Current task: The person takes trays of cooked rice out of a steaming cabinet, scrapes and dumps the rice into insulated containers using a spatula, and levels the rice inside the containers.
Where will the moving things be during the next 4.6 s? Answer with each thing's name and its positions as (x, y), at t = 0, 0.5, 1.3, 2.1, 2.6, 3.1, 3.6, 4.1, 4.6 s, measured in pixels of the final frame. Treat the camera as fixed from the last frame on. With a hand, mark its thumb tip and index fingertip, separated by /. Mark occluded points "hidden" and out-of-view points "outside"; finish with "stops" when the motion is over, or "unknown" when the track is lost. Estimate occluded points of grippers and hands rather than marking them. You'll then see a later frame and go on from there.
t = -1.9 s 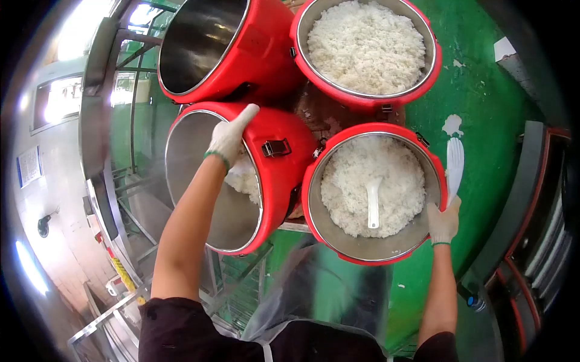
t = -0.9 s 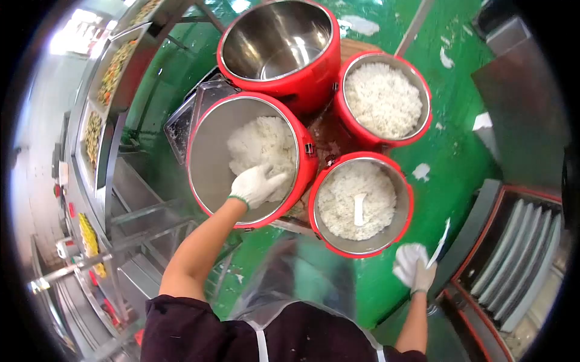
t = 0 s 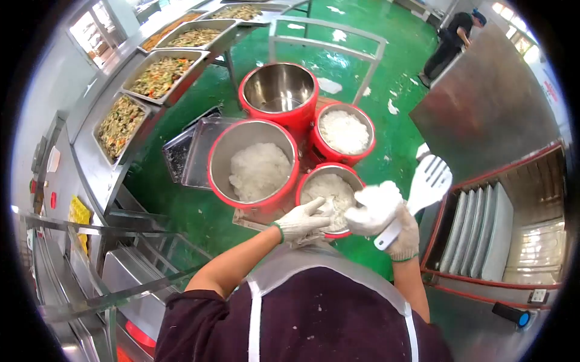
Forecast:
white slotted rice spatula: (419, 197) (373, 184) (426, 246) (447, 205) (465, 175) (473, 173) (459, 102) (449, 92) (445, 80)
white cloth: (376, 206) (334, 201) (379, 235) (433, 203) (449, 184) (460, 180) (451, 112) (444, 101) (446, 91)
off-white rag: (306, 239) (313, 234) (355, 259) (372, 232) (379, 219) (401, 148) (405, 71) (387, 65) (392, 59)
platform cart with metal handle: (306, 156) (306, 156) (306, 156) (306, 156) (306, 156) (306, 156) (321, 127) (316, 131) (334, 117)
large red insulated container: (254, 167) (254, 167) (254, 167) (254, 167) (254, 167) (254, 167) (254, 167) (344, 80) (356, 54)
left hand: (330, 221)/(324, 203) (333, 220)/(340, 204) (367, 228)/(375, 232) (429, 228)/(428, 213) (384, 199)/(376, 200) (400, 134)/(395, 134) (400, 58)/(398, 59) (387, 50)/(377, 52) (399, 48)/(393, 51)
right hand: (400, 206)/(389, 197) (353, 199)/(344, 191) (410, 252)/(402, 248) (439, 202)/(429, 197) (459, 178)/(450, 174) (468, 174)/(460, 174) (455, 111)/(449, 109) (442, 96)/(437, 98) (442, 90)/(438, 92)

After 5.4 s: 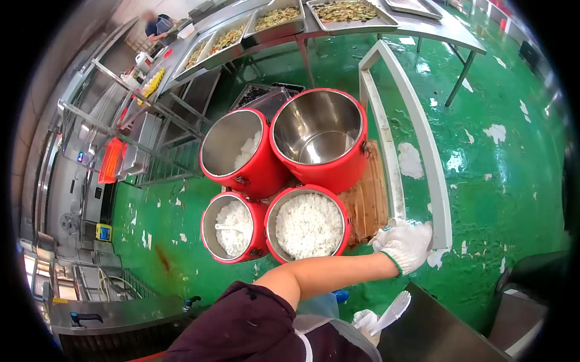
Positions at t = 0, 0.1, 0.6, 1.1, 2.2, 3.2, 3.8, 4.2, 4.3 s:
white slotted rice spatula: (390, 314) (390, 318) (341, 345) (315, 345) (134, 358) (114, 330) (132, 333) (130, 338) (128, 337)
white cloth: (364, 320) (362, 324) (319, 344) (291, 340) (137, 343) (123, 330) hidden hidden hidden
off-white rag: (382, 237) (384, 238) (394, 223) (393, 229) (190, 335) outside (174, 360) outside outside
metal rice tray: outside outside outside outside outside outside (190, 360) stops
platform cart with metal handle: (283, 188) (283, 189) (281, 189) (285, 185) (270, 189) stops
large red insulated container: (241, 151) (234, 154) (217, 163) (219, 160) hidden hidden hidden hidden hidden
left hand: (429, 249)/(422, 235) (429, 246)/(424, 233) (436, 218)/(435, 212) (438, 228)/(439, 221) (191, 333)/(194, 341) outside outside outside outside
right hand: (359, 320)/(360, 315) (357, 324)/(359, 321) (316, 331)/(323, 325) (290, 333)/(297, 326) (131, 341)/(140, 341) (119, 327)/(122, 330) (132, 328)/(130, 330) stops

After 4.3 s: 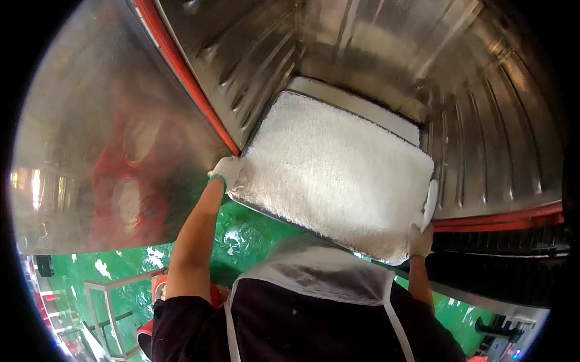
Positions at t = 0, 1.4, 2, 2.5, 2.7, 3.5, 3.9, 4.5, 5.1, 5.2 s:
white slotted rice spatula: (430, 206) hidden (284, 316) outside outside outside outside outside outside outside
off-white rag: (215, 174) hidden hidden outside outside hidden hidden hidden hidden hidden
metal rice tray: (333, 176) (260, 317) outside outside outside outside outside outside stops
left hand: (243, 165)/(241, 170) (206, 344)/(213, 341) outside outside outside outside outside outside stops
right hand: (414, 225)/(425, 223) (355, 221)/(354, 217) (313, 321)/(303, 316) outside outside outside outside outside outside outside

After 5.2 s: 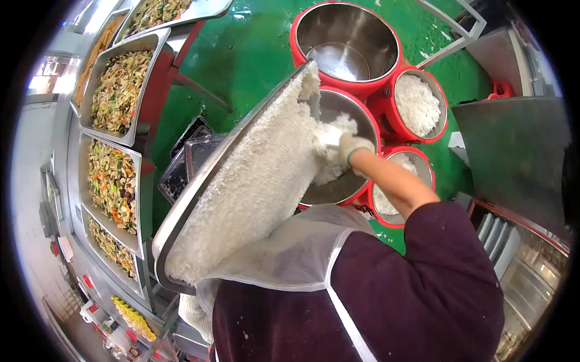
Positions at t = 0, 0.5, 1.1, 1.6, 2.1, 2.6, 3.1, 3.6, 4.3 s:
white slotted rice spatula: (333, 139) (325, 101) (334, 148) (297, 162) (328, 147) (295, 200) (342, 158) (298, 128) (314, 75)
off-white rag: hidden (204, 296) (192, 286) (179, 275) (189, 286) (187, 292) (194, 299) (195, 298) (194, 293)
metal rice tray: (245, 186) (247, 182) (231, 180) (222, 179) (216, 190) (217, 193) (210, 204) (215, 198) (228, 183)
left hand: (201, 281)/(196, 274) (207, 282)/(202, 277) (196, 271)/(190, 269) (188, 261)/(185, 269) (194, 271)/(190, 271) (194, 278)/(189, 276) (199, 283)/(196, 286) (202, 283)/(197, 285) (197, 280)/(195, 276)
right hand: (343, 136)/(352, 147) (366, 107)/(357, 87) (346, 149)/(353, 145) (330, 164)/(320, 148) (337, 165)/(340, 158) (328, 193)/(320, 183) (358, 166)/(359, 160) (323, 126)/(327, 120) (342, 82)/(344, 73)

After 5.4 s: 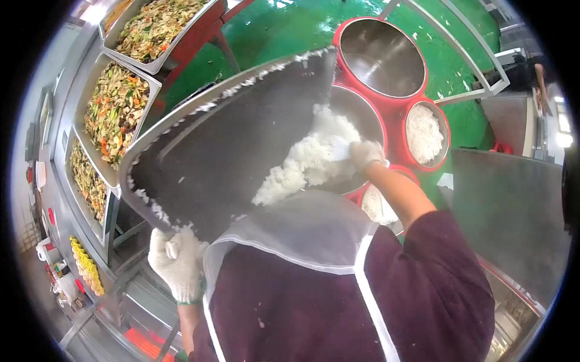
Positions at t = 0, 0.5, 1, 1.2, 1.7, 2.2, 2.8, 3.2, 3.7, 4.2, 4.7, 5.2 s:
white slotted rice spatula: (341, 149) (278, 193) (356, 151) (313, 144) (336, 126) (326, 161) (349, 170) (339, 192) (336, 206) (330, 203) (290, 198) (256, 198)
white cloth: hidden hidden hidden hidden hidden hidden hidden hidden (348, 235) (325, 234) (265, 226) (222, 220)
off-white rag: (173, 249) (207, 261) (202, 277) (189, 273) (154, 274) (173, 281) (177, 317) outside (174, 277) (187, 202) (248, 233) (220, 237)
metal rice tray: (231, 149) (221, 142) (218, 155) (210, 148) (212, 152) (199, 153) (193, 177) (176, 335) (184, 238) (192, 153) (242, 158) (242, 158)
left hand: (185, 231)/(181, 228) (189, 239)/(179, 234) (185, 254)/(179, 251) (171, 247)/(162, 245) (165, 250)/(159, 256) (151, 256)/(144, 254) (152, 296)/(145, 295) outside (159, 267)/(159, 273) (184, 196)/(182, 198) (246, 235)/(250, 210) (222, 223)/(221, 216)
right hand: (356, 155)/(357, 151) (315, 189)/(309, 177) (371, 158)/(368, 155) (336, 145)/(333, 142) (348, 134)/(353, 130) (345, 170)/(344, 166) (366, 181)/(367, 174) (356, 208)/(357, 196) (341, 225)/(347, 216) (328, 229)/(337, 216) (274, 224)/(278, 216) (265, 215)/(268, 208)

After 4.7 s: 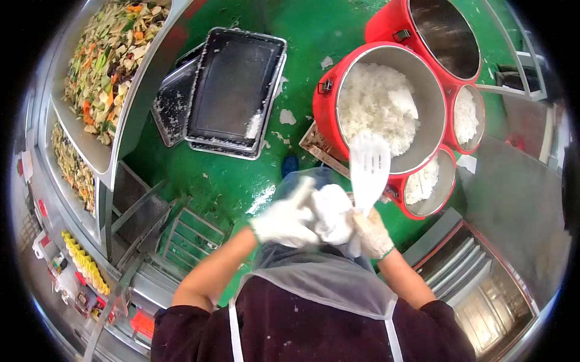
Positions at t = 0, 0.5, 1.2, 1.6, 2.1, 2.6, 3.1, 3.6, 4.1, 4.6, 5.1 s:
white slotted rice spatula: (368, 179) (308, 171) (282, 101) (291, 108) (286, 136) (289, 138) (272, 131) (258, 147) (398, 134) (279, 142) (264, 118)
white cloth: (333, 214) (260, 200) (238, 182) (272, 167) (292, 160) (296, 146) (275, 147) (242, 167) (266, 189) (218, 197) (229, 178)
off-white rag: (308, 222) (259, 222) (237, 194) (268, 179) (291, 171) (297, 156) (273, 163) (239, 178) (249, 220) (216, 218) (228, 190)
left hand: (309, 226)/(307, 190) (261, 204)/(257, 194) (232, 179)/(239, 176) (268, 160)/(274, 164) (291, 154)/(295, 162) (291, 145)/(295, 148) (273, 148)/(275, 148) (241, 156)/(240, 154) (261, 195)/(265, 183) (211, 191)/(222, 187) (220, 173)/(229, 177)
right hand: (350, 213)/(348, 199) (323, 195)/(323, 185) (286, 95)/(287, 94) (295, 101)/(295, 99) (293, 127)/(293, 126) (296, 131)/(298, 129) (277, 128)/(280, 127) (263, 147)/(265, 148) (397, 161)/(399, 161) (294, 158)/(298, 157) (271, 125)/(270, 127)

